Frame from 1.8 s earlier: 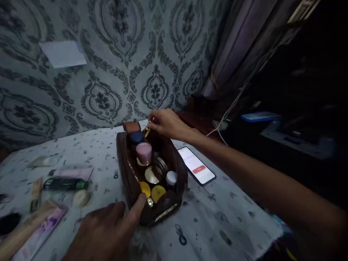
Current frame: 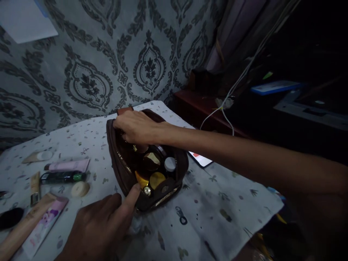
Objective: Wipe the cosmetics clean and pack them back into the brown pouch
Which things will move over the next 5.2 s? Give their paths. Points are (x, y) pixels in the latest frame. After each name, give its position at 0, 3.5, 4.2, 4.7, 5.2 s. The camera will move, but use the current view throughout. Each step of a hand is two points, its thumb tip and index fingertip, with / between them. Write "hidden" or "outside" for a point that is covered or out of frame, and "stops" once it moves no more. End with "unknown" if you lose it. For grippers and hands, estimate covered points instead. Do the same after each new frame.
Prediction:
small gold-capped bottle: (132, 146) hidden (152, 165) (145, 184) (148, 187)
brown pouch: (148, 163) (145, 154) (142, 154) (140, 156) (143, 155)
left hand: (122, 208)/(137, 187) (135, 221)/(152, 204) (136, 218)/(149, 211) (130, 220)/(149, 209) (131, 227)/(150, 208)

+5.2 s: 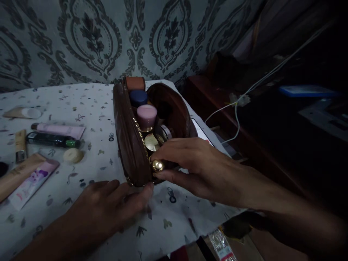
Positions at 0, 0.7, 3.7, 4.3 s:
small gold-capped bottle: (158, 166) (165, 165) (149, 162) (149, 162)
brown pouch: (152, 132) (153, 134) (149, 141) (149, 141)
left hand: (129, 199)/(152, 185) (131, 193)/(151, 170) outside outside
right hand: (158, 171)/(153, 173) (165, 170)/(162, 171) (57, 255)/(17, 258) outside/(14, 230)

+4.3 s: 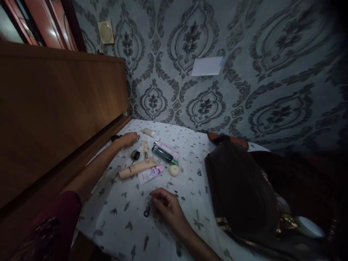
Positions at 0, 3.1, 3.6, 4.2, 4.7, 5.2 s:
dark green bottle: (164, 154) (174, 195) (179, 178) (171, 202) (172, 201) (165, 194)
white wipe: hidden (174, 187) (176, 212) (151, 216) (160, 206) (144, 204)
left hand: (135, 140)/(138, 140) (178, 161)/(186, 172) (183, 203)/(178, 183) (169, 205)/(172, 211) (171, 227)/(168, 203) (156, 183)/(154, 191)
right hand: (150, 195)/(150, 196) (185, 186)/(165, 189) (191, 188)/(171, 179) (182, 197)/(180, 191) (184, 190)/(187, 196) (187, 197)/(185, 187)

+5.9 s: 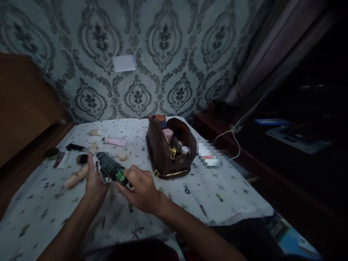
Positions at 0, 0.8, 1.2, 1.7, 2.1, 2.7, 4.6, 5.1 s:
dark green bottle: (111, 168) (206, 123) (198, 124) (169, 130) (167, 131) (165, 134) stops
white wipe: (99, 167) (138, 153) (155, 147) (155, 149) stops
brown pouch: (171, 148) (177, 149) (173, 150) (174, 148) (175, 147) (174, 144) (178, 142) (178, 142)
left hand: (92, 154)/(106, 155) (162, 145)/(165, 127) (151, 150)/(164, 138) stops
right hand: (115, 183)/(121, 179) (218, 125)/(225, 120) (199, 117)/(202, 115) (165, 128)/(165, 123) (163, 136)/(162, 131) (177, 150)/(177, 151) (164, 138)/(161, 142) (165, 142)/(159, 143)

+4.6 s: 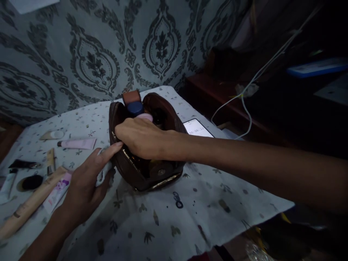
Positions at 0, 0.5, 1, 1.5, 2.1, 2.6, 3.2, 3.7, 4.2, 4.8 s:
white wipe: (103, 173) (104, 176) (102, 174) (103, 172) (105, 170) (98, 175) (65, 185) (43, 192) (60, 201) (29, 206)
small beige tube with metallic cap: (51, 161) (51, 161) (51, 161) (51, 161) (51, 161) (51, 161) (49, 158) (60, 169) (57, 180) (48, 206)
left hand: (108, 168)/(121, 144) (107, 171)/(120, 144) (107, 169)/(121, 143) (108, 169)/(123, 149) (108, 168)/(123, 145) (90, 182)/(105, 151) (51, 171)/(51, 161) (44, 194)/(50, 182) (62, 206)/(74, 188) (6, 190)/(32, 177)
right hand: (127, 140)/(126, 146) (131, 144)/(123, 147) (146, 169)/(147, 177) (162, 184)/(155, 188) (136, 184)/(136, 181) (141, 177)/(136, 175) (62, 246)/(56, 243) (32, 213)/(51, 193) (37, 228)/(56, 212) (31, 246)/(50, 228)

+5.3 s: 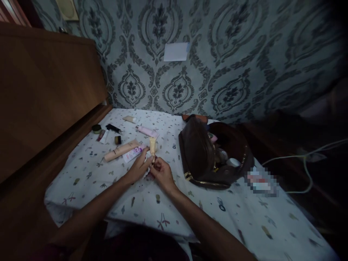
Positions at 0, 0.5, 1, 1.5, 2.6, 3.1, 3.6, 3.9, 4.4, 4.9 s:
white wipe: (148, 161) (137, 157) (144, 156) (145, 158) (136, 158) (143, 152) (152, 159) (158, 164) (198, 155) (214, 158)
small beige tube with metallic cap: (153, 149) (144, 160) (151, 151) (148, 152) (142, 159) (146, 156) (150, 150) (169, 163) (265, 158) (226, 118)
left hand: (153, 155)/(154, 150) (140, 142)/(140, 140) (144, 146)/(151, 148) (149, 150)/(151, 151) (141, 143)/(141, 146) (146, 147)/(147, 146) unknown
right hand: (146, 165)/(154, 167) (141, 172)/(148, 174) (149, 164)/(152, 163) (151, 166)/(147, 153) (144, 174)/(142, 158) (147, 168)/(147, 161) (154, 162)/(158, 148) (195, 160)/(189, 150) (321, 150)/(296, 152) (241, 109)/(236, 116)

